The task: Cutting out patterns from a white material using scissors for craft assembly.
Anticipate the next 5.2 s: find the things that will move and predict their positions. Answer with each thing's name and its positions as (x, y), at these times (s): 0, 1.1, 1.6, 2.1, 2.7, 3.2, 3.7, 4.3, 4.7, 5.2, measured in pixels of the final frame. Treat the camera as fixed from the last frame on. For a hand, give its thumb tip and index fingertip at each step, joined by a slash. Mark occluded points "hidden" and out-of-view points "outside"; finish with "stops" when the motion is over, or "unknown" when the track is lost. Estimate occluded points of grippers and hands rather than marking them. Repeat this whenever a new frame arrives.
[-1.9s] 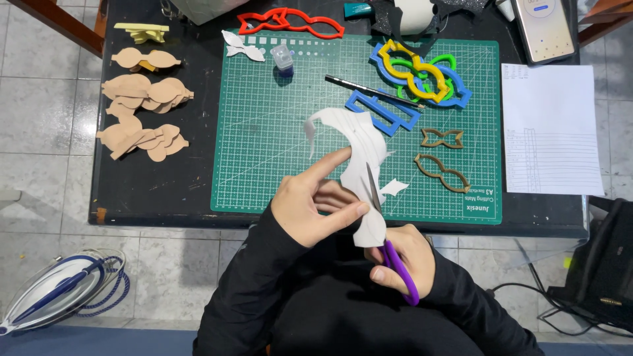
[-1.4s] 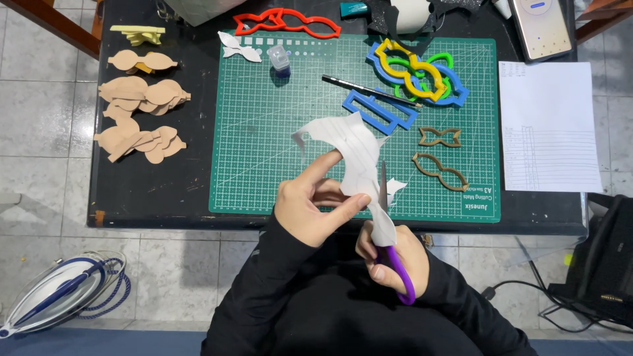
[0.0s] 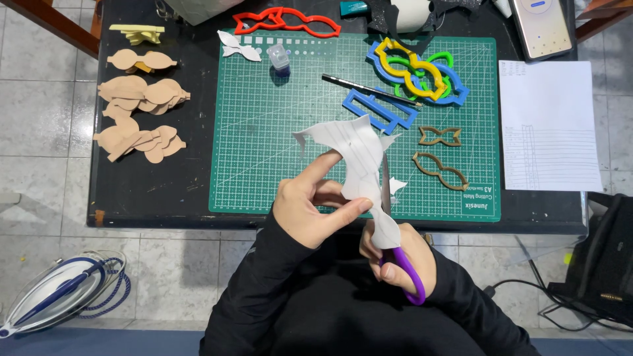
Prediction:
white craft material piece: (363, 175) (367, 175) (369, 175) (373, 177) (375, 177) (379, 182) (382, 185) (384, 185) (380, 185) (374, 184)
left hand: (366, 203)/(346, 154) (368, 206)/(348, 151) (365, 208)/(350, 152) (366, 208)/(358, 152) (365, 211)/(357, 153) (365, 214)/(364, 162) (366, 221)/(367, 164) (366, 223)/(365, 166) (367, 221)/(364, 157) (363, 206)/(360, 204)
right hand: (381, 268)/(378, 258) (381, 270)/(382, 266) (379, 273)/(392, 266) (384, 277)/(384, 261) (386, 279)/(401, 262) (392, 281)/(399, 263) (392, 284)/(404, 263) (392, 285)/(404, 265) (388, 282)/(403, 264) (378, 276)/(390, 266)

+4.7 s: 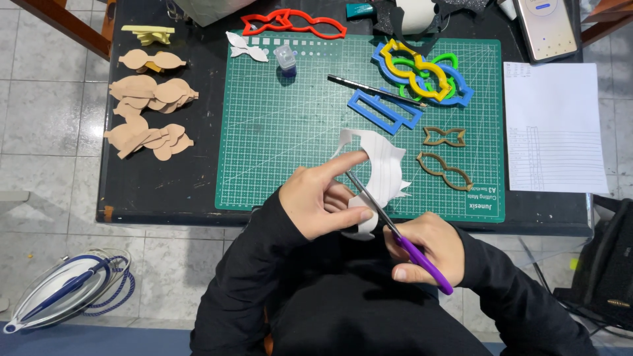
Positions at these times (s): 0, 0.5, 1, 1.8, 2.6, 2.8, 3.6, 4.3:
purple-handled scissors: (393, 228) (388, 226) (384, 226) (383, 223) (377, 211) (378, 211) (374, 195) (370, 197)
white craft material piece: (383, 181) (377, 179) (380, 183) (382, 184) (375, 182) (376, 183) (358, 160) (358, 155)
left hand: (369, 215)/(367, 154) (366, 201)/(362, 200) (369, 203)/(367, 204) (372, 199)/(368, 197) (350, 186)/(341, 191) (349, 186)/(342, 191) (332, 184)/(336, 160) (355, 160)/(351, 155)
right hand: (390, 275)/(405, 260) (380, 269)/(392, 261) (376, 266)/(380, 260) (370, 259)/(378, 256) (369, 259)/(388, 238) (368, 258)/(392, 239) (354, 234)/(365, 231) (346, 243)/(358, 230)

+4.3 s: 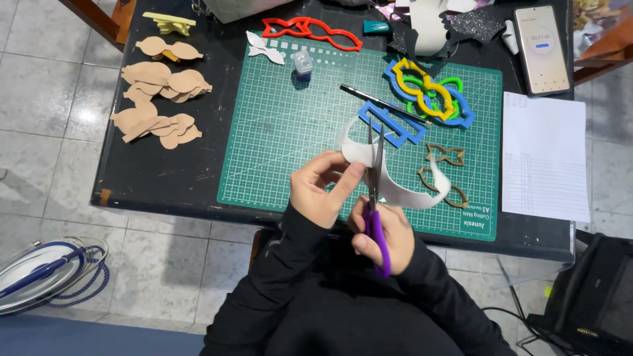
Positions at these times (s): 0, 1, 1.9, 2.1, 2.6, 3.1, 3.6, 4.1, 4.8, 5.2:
purple-handled scissors: (374, 202) (390, 216) (387, 219) stops
white craft material piece: (368, 160) (371, 165) (373, 171) (372, 173) (372, 174) (370, 168) stops
left hand: (364, 164)/(361, 160) (370, 180)/(363, 181) (375, 186)/(366, 186) (372, 186)/(364, 186) (374, 186)/(367, 187) (372, 184)/(362, 166) (378, 179)/(363, 149) (383, 179)/(372, 161) (385, 179)/(371, 161) (381, 180)/(366, 155)
right hand: (348, 244)/(358, 234) (374, 266)/(385, 245) (369, 271)/(374, 251) (364, 265)/(366, 245) (368, 260)/(371, 250) (361, 260)/(369, 251) (358, 254)/(369, 244) (359, 254)/(368, 243) (359, 258)/(368, 247) (361, 259)/(368, 247)

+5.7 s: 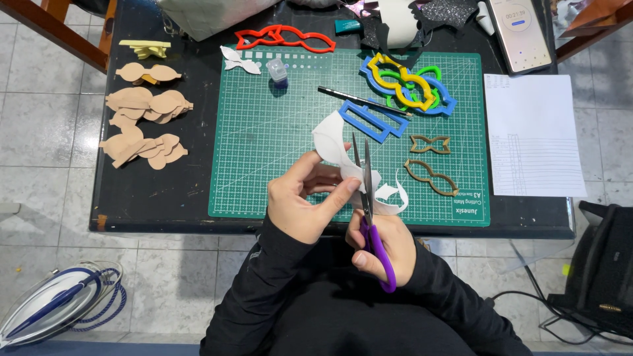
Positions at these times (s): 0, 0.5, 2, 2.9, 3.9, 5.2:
white craft material piece: (349, 167) (349, 168) (355, 171) (354, 172) (354, 175) (358, 182)
left hand: (359, 180)/(340, 152) (358, 181)/(340, 152) (359, 185)/(341, 140) (356, 189)/(336, 132) (358, 197)/(343, 134) (358, 197)/(362, 137)
right hand: (348, 261)/(359, 247) (349, 259)/(360, 246) (361, 259)/(362, 243) (361, 268)/(371, 251) (367, 266)/(378, 255) (371, 270)/(385, 254)

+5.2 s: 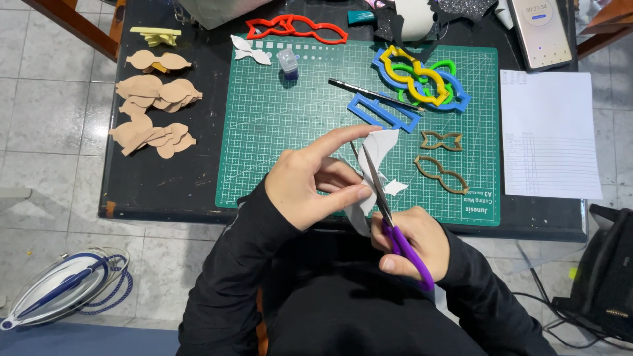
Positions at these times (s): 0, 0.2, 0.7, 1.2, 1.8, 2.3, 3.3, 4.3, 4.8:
white craft material piece: (370, 176) (372, 179) (372, 181) (368, 184) (369, 182) (367, 181) (372, 183) (374, 188) (379, 192)
left hand: (369, 192)/(375, 130) (368, 195)/(378, 129) (369, 197)/(381, 134) (368, 199)/(384, 135) (358, 188)/(351, 150) (358, 187)/(359, 181) (371, 191)/(363, 194) (369, 182)/(364, 181) (372, 188)/(365, 188)
right hand: (379, 267)/(393, 251) (381, 266)/(389, 250) (381, 265)/(392, 250) (378, 266)/(394, 252) (371, 262)/(392, 251) (356, 258)/(376, 245) (355, 261)/(365, 243) (365, 272)/(361, 253) (363, 270)/(366, 246)

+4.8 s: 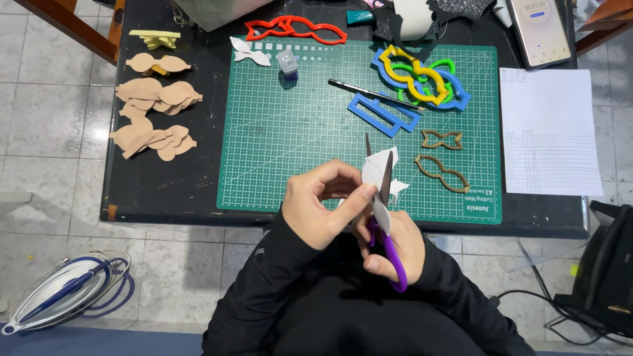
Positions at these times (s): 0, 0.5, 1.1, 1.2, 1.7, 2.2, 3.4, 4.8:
white craft material piece: (378, 190) (382, 189) (378, 189) (379, 189) (377, 194) (374, 194) (371, 198) (366, 208)
left hand: (371, 187)/(364, 187) (372, 187)/(368, 182) (371, 183)/(366, 178) (372, 181)/(367, 178) (372, 185)/(367, 183) (368, 182)/(366, 182) (367, 187)/(367, 193) (365, 199)/(363, 203)
right hand: (363, 269)/(366, 245) (366, 256)/(365, 242) (359, 256)/(367, 246) (361, 256)/(367, 242) (369, 260)/(372, 247) (368, 260)/(374, 245) (374, 271)/(381, 249) (380, 274)/(392, 250)

